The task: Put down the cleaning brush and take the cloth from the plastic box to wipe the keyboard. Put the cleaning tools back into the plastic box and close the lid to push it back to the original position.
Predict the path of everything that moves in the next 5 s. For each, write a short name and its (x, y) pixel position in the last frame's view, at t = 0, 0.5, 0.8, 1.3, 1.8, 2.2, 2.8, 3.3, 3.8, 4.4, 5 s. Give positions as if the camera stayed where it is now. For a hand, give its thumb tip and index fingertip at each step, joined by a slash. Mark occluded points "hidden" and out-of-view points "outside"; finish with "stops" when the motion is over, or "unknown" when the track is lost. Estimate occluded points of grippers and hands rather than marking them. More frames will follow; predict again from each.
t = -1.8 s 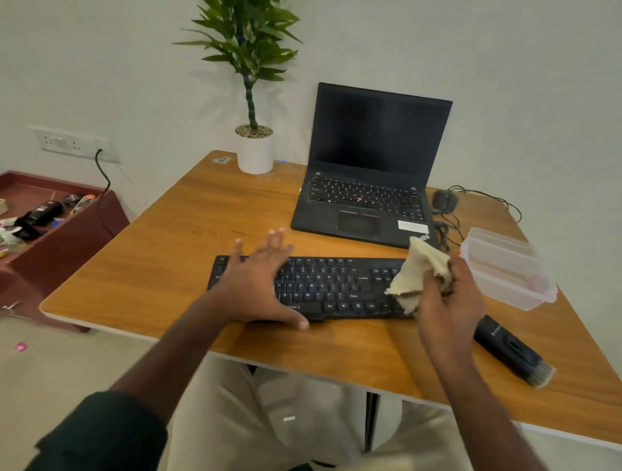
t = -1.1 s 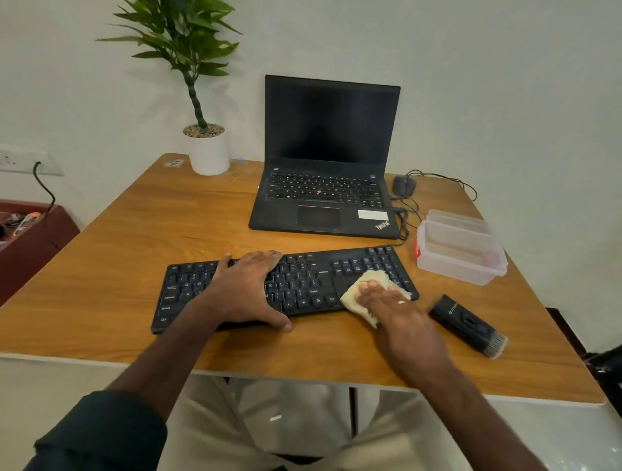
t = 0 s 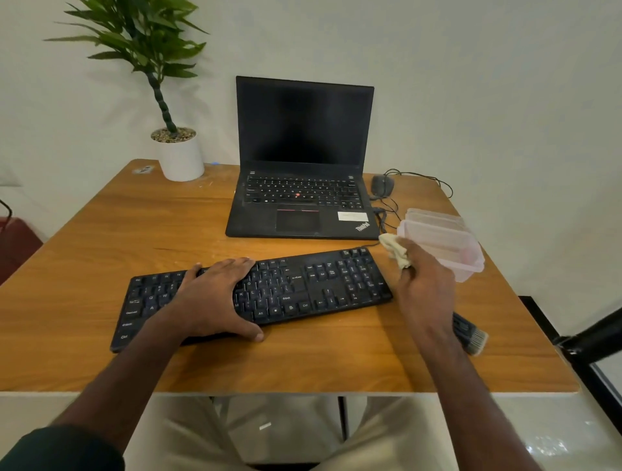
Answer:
black external keyboard: (257, 293) (254, 294) (258, 287) (263, 284) (267, 284) (285, 271) (299, 262) (302, 262) (296, 261) stops
pale yellow cloth: (396, 250) (420, 299) (471, 320) (398, 335) (409, 341) (409, 341) (409, 341) (409, 341) (410, 342) (462, 276) (466, 213)
left hand: (267, 335)/(252, 253) (267, 334)/(254, 254) (276, 327)/(263, 248) (275, 324)/(267, 246) (146, 264)/(132, 281) (186, 246)/(178, 272) (198, 246)/(196, 263) (206, 246)/(201, 263) (333, 263)/(328, 262) (384, 241)/(385, 244) (419, 215)/(426, 221)
right hand: (404, 262)/(400, 238) (439, 291)/(433, 276) (471, 325)/(496, 304) (387, 334)/(398, 316) (371, 264)/(385, 261) (384, 250)/(388, 258) (395, 247)/(402, 244) (388, 286)/(404, 247) (398, 324)/(401, 307) (462, 252)/(455, 256) (468, 223)/(466, 208)

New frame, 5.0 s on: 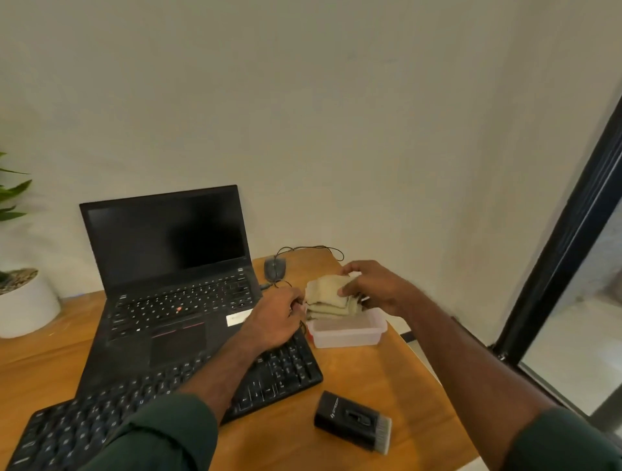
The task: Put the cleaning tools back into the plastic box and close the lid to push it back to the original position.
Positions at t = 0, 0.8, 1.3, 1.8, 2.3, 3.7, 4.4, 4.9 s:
pale yellow cloth: (331, 296) (331, 323) (335, 318) stops
black cleaning brush: (353, 421) (353, 421) (351, 423) (346, 314) (343, 317) (341, 321) stops
clear plastic lid: (326, 290) (326, 290) (326, 290) (326, 290) (326, 290) (326, 290) (334, 287) (341, 269)
left hand: (299, 303)/(305, 308) (302, 312)/(309, 311) (285, 320)/(292, 322) (275, 296)/(286, 300) (287, 296)/(299, 295) (302, 302)/(309, 287) (303, 295)/(307, 300) (300, 280)/(309, 272)
right hand: (343, 299)/(339, 282) (339, 332)/(340, 317) (321, 426)/(319, 385) (345, 317)/(343, 317) (343, 291)/(328, 301) (336, 322)/(338, 301) (364, 295)/(372, 298) (375, 275)/(376, 271)

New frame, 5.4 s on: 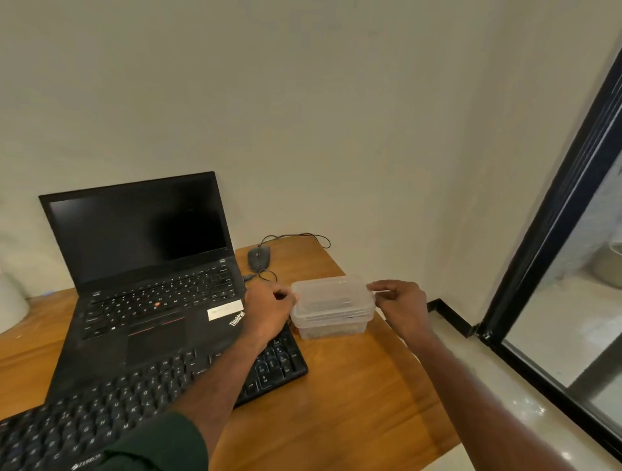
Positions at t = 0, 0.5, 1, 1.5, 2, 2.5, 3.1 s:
clear plastic box with red latches: (332, 317) (331, 317) (331, 319) (331, 318) (335, 316) (332, 318) (315, 265)
clear plastic lid: (331, 296) (330, 301) (331, 301) (330, 301) (334, 298) (331, 301) (314, 251)
left hand: (295, 295)/(298, 294) (295, 300)/(292, 315) (300, 312)/(295, 325) (302, 310)/(299, 317) (307, 304)/(301, 314) (296, 309)/(293, 323) (286, 264)/(291, 267)
right hand: (372, 296)/(369, 285) (361, 300)/(368, 291) (362, 298)/(365, 312) (362, 300)/(368, 293) (370, 302)/(370, 301) (363, 300)/(362, 302) (341, 254)/(348, 245)

